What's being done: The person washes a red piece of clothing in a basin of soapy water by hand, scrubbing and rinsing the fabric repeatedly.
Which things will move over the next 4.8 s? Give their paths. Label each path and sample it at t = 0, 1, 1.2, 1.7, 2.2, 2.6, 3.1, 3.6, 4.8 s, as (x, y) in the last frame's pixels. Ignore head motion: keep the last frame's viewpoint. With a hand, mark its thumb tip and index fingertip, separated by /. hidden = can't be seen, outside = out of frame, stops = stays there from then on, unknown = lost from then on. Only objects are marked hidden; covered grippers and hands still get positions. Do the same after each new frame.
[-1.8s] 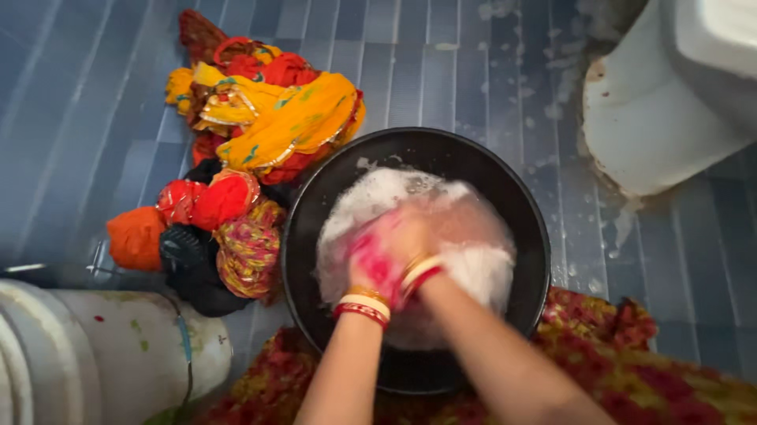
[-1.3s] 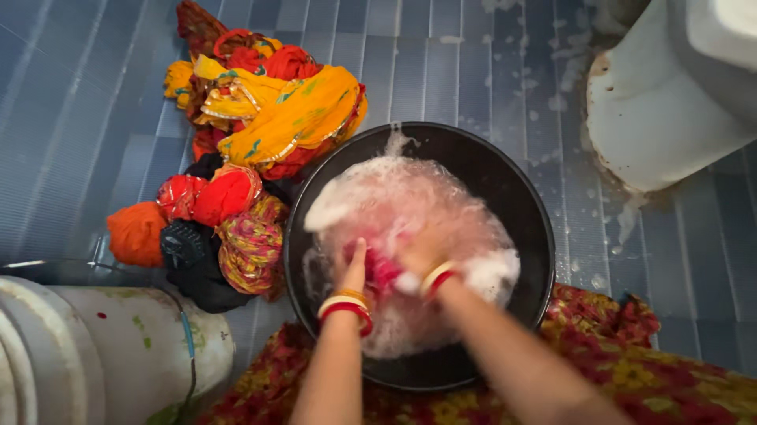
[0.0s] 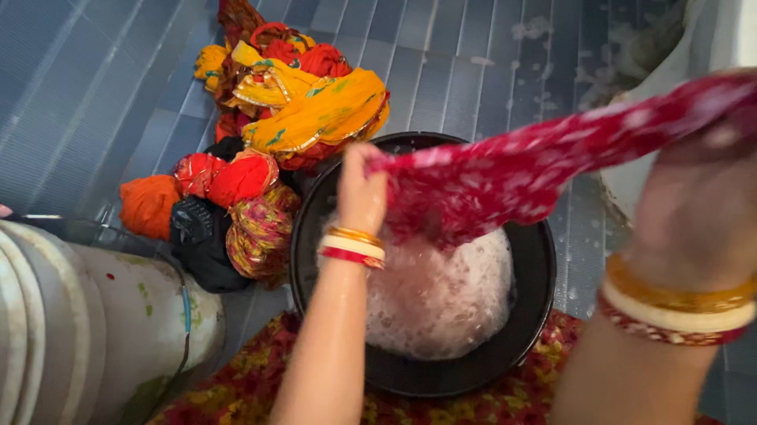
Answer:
red garment with white floral print: (509, 177) (408, 250) (406, 237) (422, 240) (413, 246) (413, 249) (427, 248) (408, 282) (395, 248)
left hand: (380, 172)/(378, 156) (407, 274)/(390, 233) (394, 264)/(406, 243) (402, 231)/(402, 228) (414, 284)/(404, 282) (377, 264)/(358, 256) (405, 281)/(404, 266) (378, 264)/(370, 233) (390, 232)/(406, 237)
right hand: (694, 119)/(656, 117) (433, 254)/(448, 212) (449, 230)/(452, 217) (455, 223)/(448, 225) (413, 232)/(421, 236) (423, 254)/(434, 248) (407, 265)/(396, 238) (432, 247)/(445, 224) (383, 226)/(384, 233)

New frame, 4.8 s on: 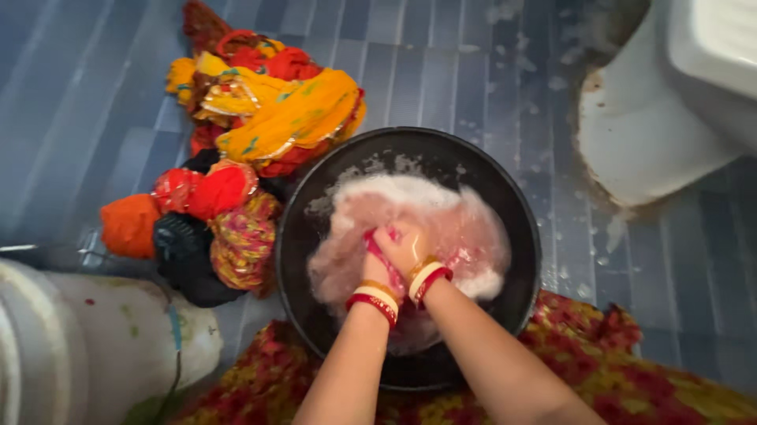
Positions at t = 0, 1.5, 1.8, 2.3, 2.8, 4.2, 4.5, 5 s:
red garment with white floral print: (384, 254) (364, 228) (381, 238) (353, 228) (357, 226) (390, 257) (375, 235) (378, 302)
left hand: (380, 237)/(396, 240) (337, 245)/(353, 247) (393, 232)/(399, 246) (361, 256)/(361, 247) (383, 229)/(396, 233) (380, 230)/(402, 234) (365, 227)/(385, 225) (373, 273)/(369, 274)
right hand: (367, 234)/(370, 241) (333, 257)/(337, 254) (410, 213)/(414, 206) (328, 286)/(332, 278) (368, 231)/(369, 236) (367, 236)/(373, 242) (340, 266)/(344, 268) (382, 271)/(400, 266)

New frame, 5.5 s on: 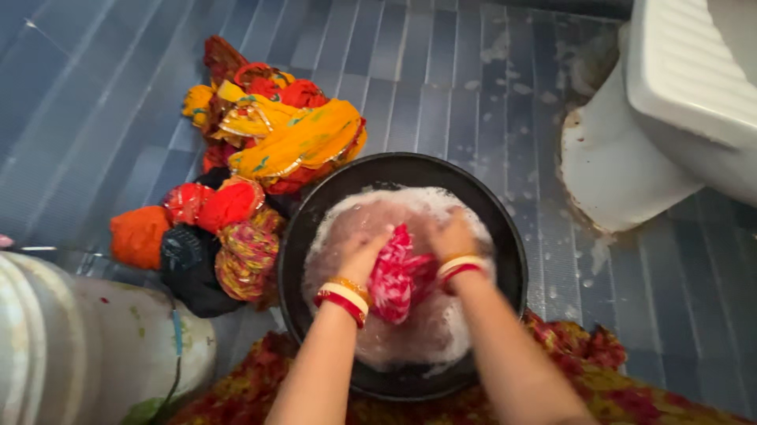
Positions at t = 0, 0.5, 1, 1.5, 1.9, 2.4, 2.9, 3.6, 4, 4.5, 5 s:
red garment with white floral print: (396, 274) (390, 283) (415, 241) (378, 260) (375, 248) (428, 280) (400, 228) (384, 241) (419, 236) (450, 203) (377, 258)
left hand: (385, 231)/(386, 239) (366, 298)/(350, 281) (416, 218)/(412, 220) (387, 231)/(399, 231) (369, 216)/(379, 217) (421, 288)/(413, 258) (400, 216)/(400, 191) (371, 208)/(375, 207) (428, 256)/(421, 212) (405, 240)/(389, 218) (395, 213)/(372, 216)
right hand: (427, 216)/(449, 206) (418, 298)/(417, 262) (393, 255)/(403, 236) (387, 222)/(386, 229) (371, 230)/(380, 223) (393, 253)/(402, 258) (427, 254)/(420, 233) (415, 197)/(423, 210) (412, 222)/(398, 209) (513, 138)/(524, 136) (454, 252)/(443, 186)

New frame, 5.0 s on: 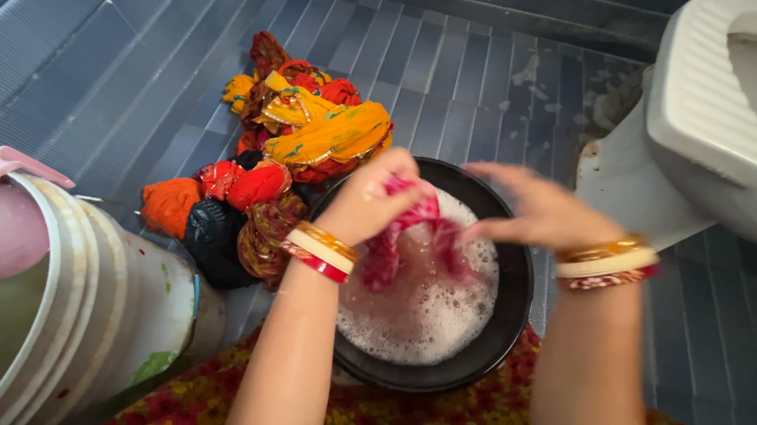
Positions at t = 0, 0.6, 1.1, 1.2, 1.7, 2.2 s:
red garment with white floral print: (405, 227) (462, 214) (422, 236) (438, 217) (428, 220) (437, 239)
left hand: (426, 189)/(405, 189) (385, 190)/(386, 179) (413, 181)/(429, 173) (415, 196)/(429, 181) (420, 176)/(437, 179) (368, 173)/(375, 162)
right hand: (474, 230)/(470, 172) (576, 156)/(561, 166) (458, 187)/(448, 161) (513, 137)/(499, 140) (510, 134)/(489, 138) (586, 230)/(527, 223)

